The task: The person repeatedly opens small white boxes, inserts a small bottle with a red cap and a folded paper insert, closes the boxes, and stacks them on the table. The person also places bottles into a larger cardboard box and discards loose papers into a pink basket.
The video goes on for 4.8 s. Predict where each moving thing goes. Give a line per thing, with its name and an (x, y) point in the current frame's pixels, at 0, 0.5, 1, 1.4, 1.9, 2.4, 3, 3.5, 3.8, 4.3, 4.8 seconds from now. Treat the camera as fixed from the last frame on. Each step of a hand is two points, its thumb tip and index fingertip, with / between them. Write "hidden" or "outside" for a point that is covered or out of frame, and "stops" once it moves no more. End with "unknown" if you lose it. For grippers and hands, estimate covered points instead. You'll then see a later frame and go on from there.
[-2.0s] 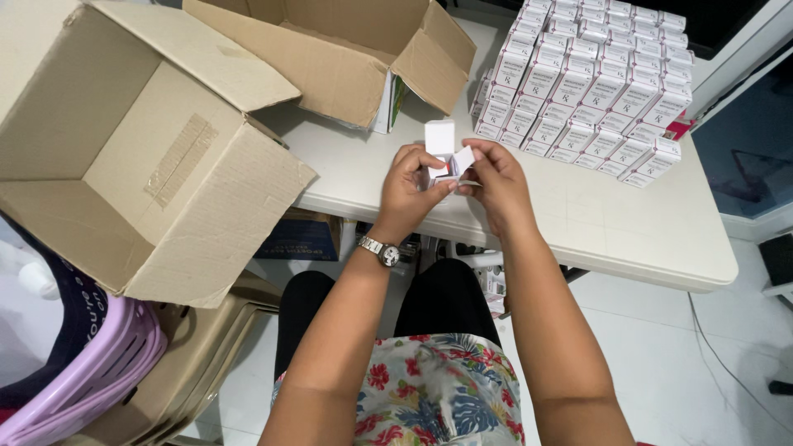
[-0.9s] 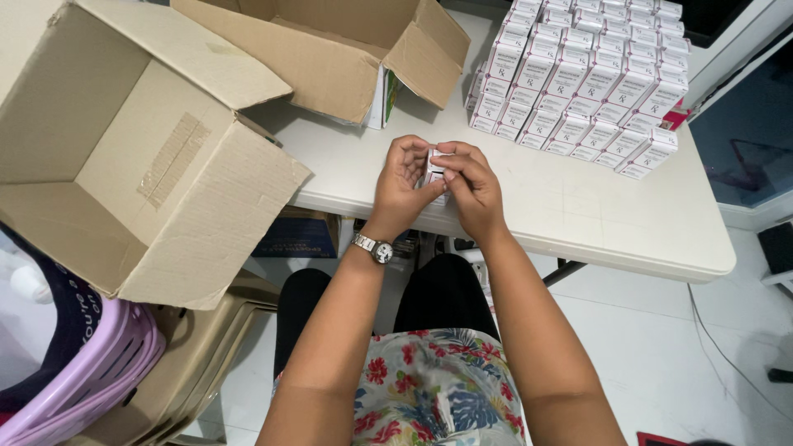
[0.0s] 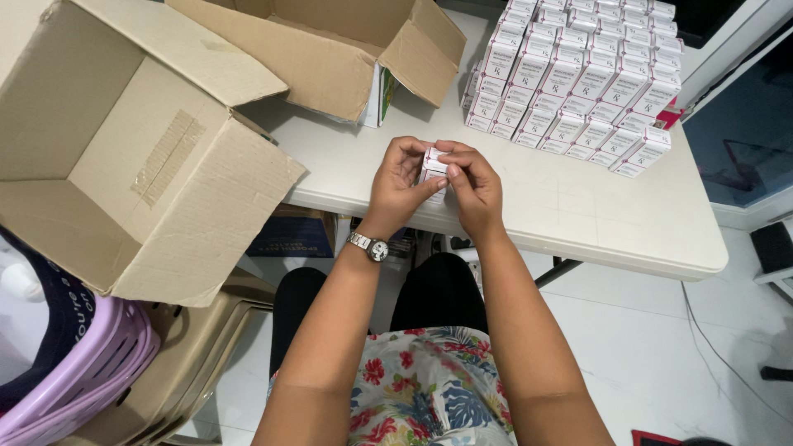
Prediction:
small white medicine box: (434, 173) (433, 172) (435, 172) (432, 171) (685, 134) (679, 129) hidden hidden hidden hidden hidden
small bottle with red cap: hidden hidden hidden hidden hidden hidden (361, 79) (361, 79) (357, 45) outside (398, 145)
brown cardboard box: (322, 45) (322, 45) (322, 45) (322, 45) (322, 45) (322, 45) (322, 45) (327, 19) (321, 1) (309, 18) outside
left hand: (445, 182)/(426, 149) (442, 181)/(425, 147) (437, 181)/(429, 155) (429, 181)/(426, 165) (421, 196)/(416, 168) (433, 195)/(432, 164) (363, 134)/(367, 100) (393, 164)/(405, 156) (405, 153)/(412, 144) (392, 137)/(406, 107) (387, 243)/(381, 217)
right hand: (451, 167)/(442, 162) (449, 168)/(445, 161) (441, 172)/(442, 169) (433, 178)/(438, 169) (690, 139)/(722, 124) (692, 137)/(750, 108) (365, 40)/(344, 33) (337, 97)/(315, 91) (388, 144)/(377, 142) outside (397, 139)/(405, 133)

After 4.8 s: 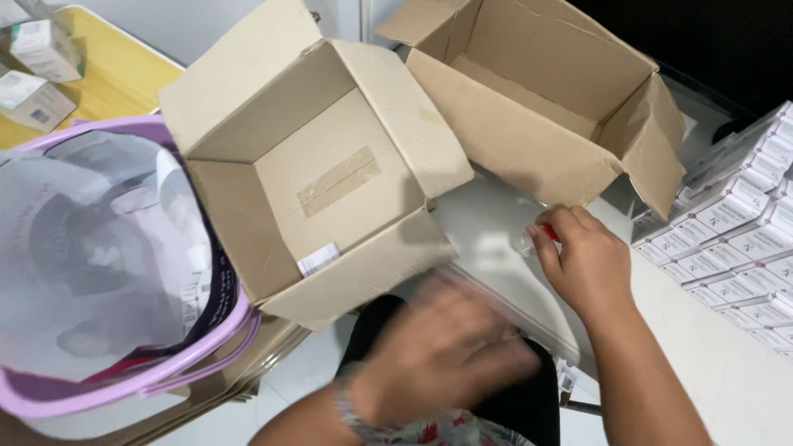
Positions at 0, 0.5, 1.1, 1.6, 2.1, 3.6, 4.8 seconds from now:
small bottle with red cap: (535, 239) (556, 227) (621, 259) (690, 294) stops
folded paper insert: (318, 259) (345, 264) (393, 213) (346, 222) (344, 238) (518, 249) (584, 258)
pale cardboard box: (316, 173) (362, 179) (493, 155) (416, 146) (444, 173) (564, 72) hidden
left hand: (492, 357)/(499, 335) (369, 303)/(381, 287) (417, 285)/(435, 267) (392, 277)/(410, 257) (402, 303)/(418, 284) (515, 84)/(583, 31) (238, 306)/(230, 272)
right hand: (536, 230)/(547, 227) (544, 230)/(559, 218) (566, 209)/(572, 211) (548, 235)/(551, 223) (361, 243)/(364, 223) (521, 257)/(517, 243) (578, 257)/(578, 248)

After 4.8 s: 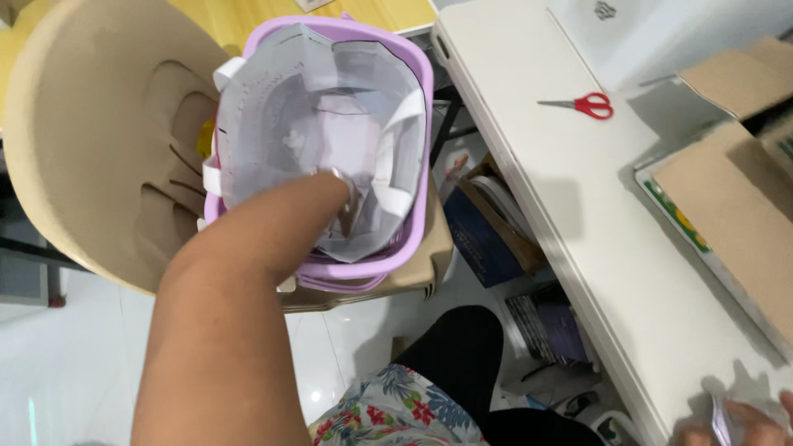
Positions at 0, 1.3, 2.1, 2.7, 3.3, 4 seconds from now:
folded paper insert: (721, 419) outside outside outside stops
small white medicine box: hidden (769, 400) (696, 413) (742, 444) outside outside
left hand: (348, 238)/(355, 205) (725, 427)/outside (694, 405)/(759, 373) outside/(763, 429) outside outside
right hand: (708, 411)/(715, 402) (717, 439)/(733, 419) outside (664, 418)/(762, 428) (669, 430)/outside outside

